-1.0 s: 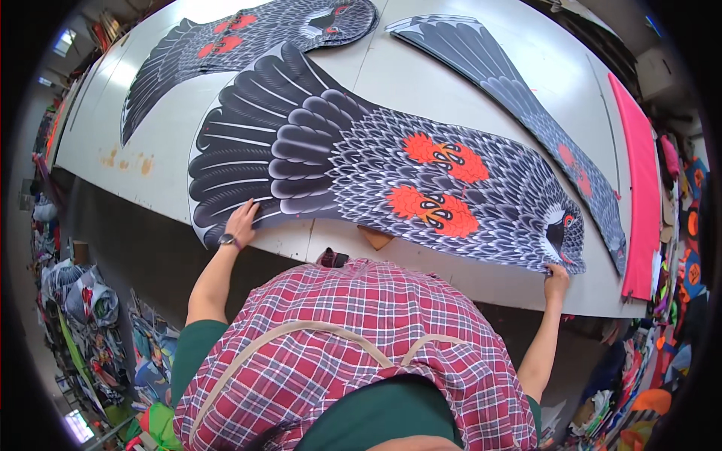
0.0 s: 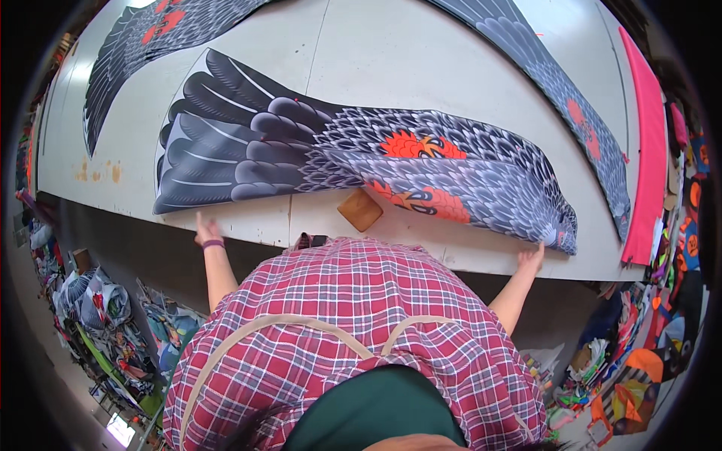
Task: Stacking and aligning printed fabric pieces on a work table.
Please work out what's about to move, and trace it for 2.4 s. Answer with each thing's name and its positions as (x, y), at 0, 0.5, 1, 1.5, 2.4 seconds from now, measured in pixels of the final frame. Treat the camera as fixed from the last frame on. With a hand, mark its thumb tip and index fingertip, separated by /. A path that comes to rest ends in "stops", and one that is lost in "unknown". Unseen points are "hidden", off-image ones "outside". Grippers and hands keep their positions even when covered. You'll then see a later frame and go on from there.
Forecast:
eagle-print fabric piece: (384, 169) (358, 153) (361, 129) (340, 118) (331, 121)
left hand: (197, 210)/(201, 215) (188, 172)/(187, 181) (274, 130)/(262, 116) (240, 118)/(223, 106) (232, 125)/(214, 116)
right hand: (540, 241)/(540, 250) (522, 190)/(520, 195) (481, 162)/(498, 152) (452, 139)/(474, 125) (451, 137)/(474, 122)

